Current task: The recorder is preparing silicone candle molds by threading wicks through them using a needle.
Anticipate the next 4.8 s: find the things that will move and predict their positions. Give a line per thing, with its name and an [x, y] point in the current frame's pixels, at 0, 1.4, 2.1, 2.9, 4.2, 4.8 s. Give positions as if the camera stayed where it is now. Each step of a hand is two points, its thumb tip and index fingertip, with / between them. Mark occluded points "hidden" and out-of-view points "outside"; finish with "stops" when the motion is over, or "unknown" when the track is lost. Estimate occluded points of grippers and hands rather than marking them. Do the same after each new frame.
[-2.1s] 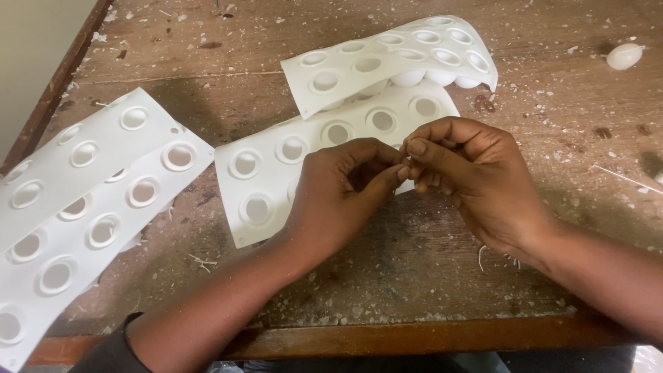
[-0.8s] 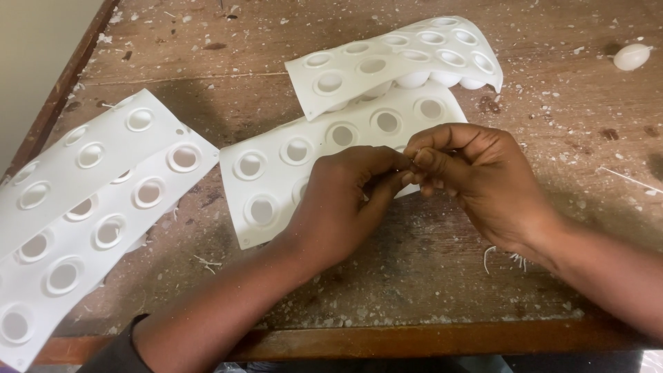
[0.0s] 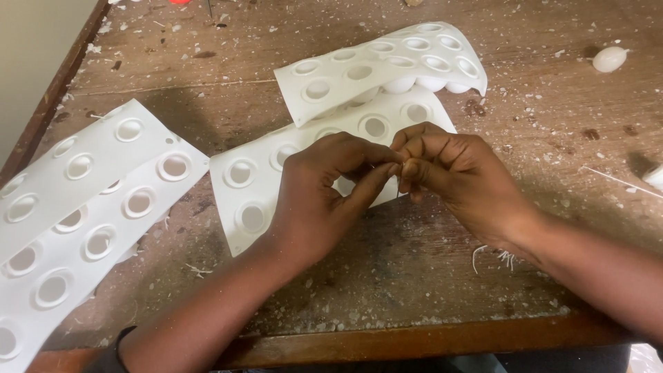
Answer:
long metal needle: [399, 184] [387, 174] [389, 180] [389, 184] [386, 193] hidden
short white wick: hidden [390, 161] [393, 161] [401, 169] [370, 145] hidden
left hand: [387, 173]/[393, 158] [381, 162]/[379, 163] [382, 160]/[382, 147] [386, 160]/[388, 162] [375, 157]/[380, 170] [367, 158]/[362, 142]
right hand: [404, 166]/[401, 180] [395, 174]/[383, 180] [396, 172]/[385, 182] [395, 175]/[385, 184] [408, 151]/[401, 146] [411, 135]/[417, 137]

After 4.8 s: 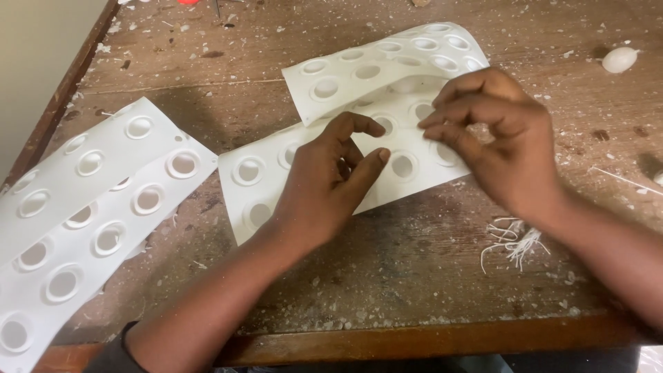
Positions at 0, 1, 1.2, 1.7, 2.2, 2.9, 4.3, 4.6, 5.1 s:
white silicone candle mold: [337, 164] [349, 151] [342, 147] [342, 155] [310, 173] [310, 176] [302, 179] stops
long metal needle: hidden [494, 38] [494, 27] [437, 76] [411, 78] [426, 114] [432, 144] [417, 155] [421, 156]
short white wick: hidden [490, 88] [465, 90] hidden hidden [506, 67] hidden hidden hidden
left hand: [382, 154]/[377, 139] [361, 161]/[371, 149] [353, 151]/[360, 136] [334, 175]/[344, 124] [408, 175]/[445, 138] [408, 164]/[412, 135] [417, 175]/[412, 147] [416, 179]/[413, 153] [409, 172]/[412, 152]
right hand: [427, 132]/[432, 134] [492, 69]/[468, 86] [476, 80]/[467, 93] [431, 127]/[424, 127] [426, 131]/[419, 132] [499, 55]/[466, 81] [448, 116]/[447, 112] [424, 158]/[420, 148] [413, 162]/[417, 163]

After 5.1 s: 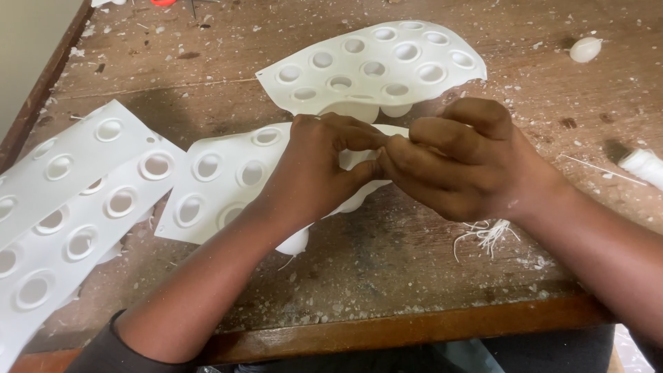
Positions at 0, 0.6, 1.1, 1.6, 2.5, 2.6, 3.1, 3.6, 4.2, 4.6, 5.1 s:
white silicone candle mold: [278, 178] [276, 179] [278, 177] [278, 176] [298, 185] [300, 185] [300, 191] [300, 191] [308, 190] [304, 191] [302, 187]
long metal needle: [394, 149] [400, 151] [399, 151] [399, 155] [401, 146] [402, 146] [403, 141] [404, 141] [368, 134] [346, 129] [320, 124]
short white wick: hidden [395, 170] [398, 167] [400, 171] [415, 172] [416, 168] [414, 153] [410, 150] [404, 159] [377, 145] [346, 129]
left hand: [386, 166]/[389, 146] [391, 171]/[388, 146] [395, 171]/[392, 146] [399, 172]/[396, 150] [322, 97]/[332, 86] [331, 114]/[338, 99] [341, 160]/[341, 141] [349, 158]/[344, 144] [350, 139]/[355, 131] [355, 139]/[355, 136] [328, 130]/[330, 130]
right hand: [389, 156]/[392, 156] [402, 183]/[400, 146] [408, 150]/[406, 142] [410, 156]/[409, 148] [405, 163]/[416, 154] [408, 157]/[419, 149] [413, 147]/[424, 139] [409, 139]/[418, 142] [412, 153]/[407, 130] [403, 163]/[415, 149] [398, 164]/[411, 151]

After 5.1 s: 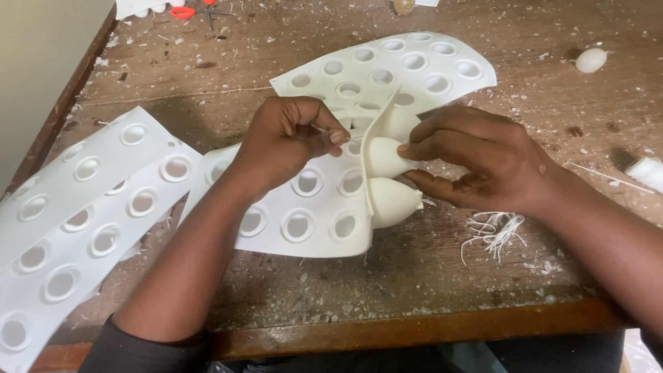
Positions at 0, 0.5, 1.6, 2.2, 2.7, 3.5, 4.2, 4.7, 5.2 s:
long metal needle: [329, 132] [297, 117] hidden [408, 169] [414, 212] [425, 218] stops
short white wick: hidden hidden hidden hidden [463, 248] [452, 200] [441, 186] stops
left hand: [337, 138]/[338, 138] [288, 110]/[295, 102] [383, 159]/[383, 144] [403, 177]/[410, 159] [417, 187]/[419, 177] [429, 194]/[429, 195] [432, 202]/[437, 200] stops
right hand: [405, 172]/[418, 159] [410, 182]/[410, 162] [414, 145]/[424, 146] [457, 252]/[433, 253] [479, 257]/[463, 253] [467, 184]/[459, 179] [457, 192]/[448, 186] stops

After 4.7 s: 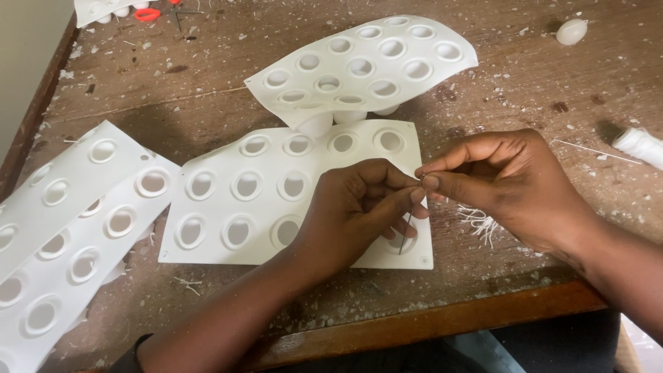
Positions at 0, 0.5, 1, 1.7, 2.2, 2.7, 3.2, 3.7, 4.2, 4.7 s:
short white wick: [422, 179] [422, 179] [426, 179] [428, 180] [422, 181] [423, 180] [416, 181] [417, 178] [405, 170] [394, 175]
left hand: [412, 196]/[418, 196] [414, 197]/[418, 197] [416, 199]/[420, 199] [421, 196]/[419, 178] [419, 188]/[407, 172] [412, 189]/[407, 171] [410, 188]/[400, 174] [405, 175]/[403, 151] [391, 152]/[391, 152] [410, 184]/[411, 175]
right hand: [439, 184]/[429, 178] [440, 183]/[430, 177] [439, 184]/[427, 181] [433, 193]/[422, 199] [423, 203]/[411, 208] [426, 202]/[417, 203] [423, 201]/[416, 205] [427, 201]/[418, 199] stops

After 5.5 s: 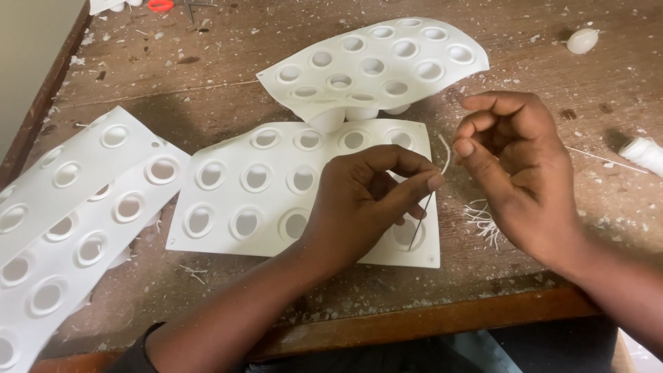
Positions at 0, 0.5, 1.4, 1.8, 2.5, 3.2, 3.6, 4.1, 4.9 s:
white silicone candle mold: [304, 190] [304, 190] [304, 190] [304, 190] [315, 174] [305, 155] [301, 154] [302, 152] [305, 157]
long metal needle: [423, 216] [418, 197] [421, 187] [476, 127] [453, 165] [407, 150] [405, 158] [410, 157] [383, 166]
short white wick: [445, 153] [422, 169] [432, 127] [494, 78] [528, 151] [450, 140] [452, 155] [448, 155] [420, 182]
left hand: [433, 184]/[434, 178] [414, 162]/[415, 161] [397, 147]/[406, 147] [403, 179]/[396, 163] [374, 168]/[374, 127] [294, 91]/[310, 89] [287, 89]/[311, 85] [290, 88]/[316, 87] [349, 114]/[357, 124]
right hand: [465, 137]/[466, 125] [428, 197]/[431, 195] [434, 194]/[427, 194] [475, 141]/[471, 144] [474, 157]/[476, 162] [397, 153]/[399, 153] [407, 154]/[410, 159] [405, 155]/[411, 162] [390, 169]/[397, 175]

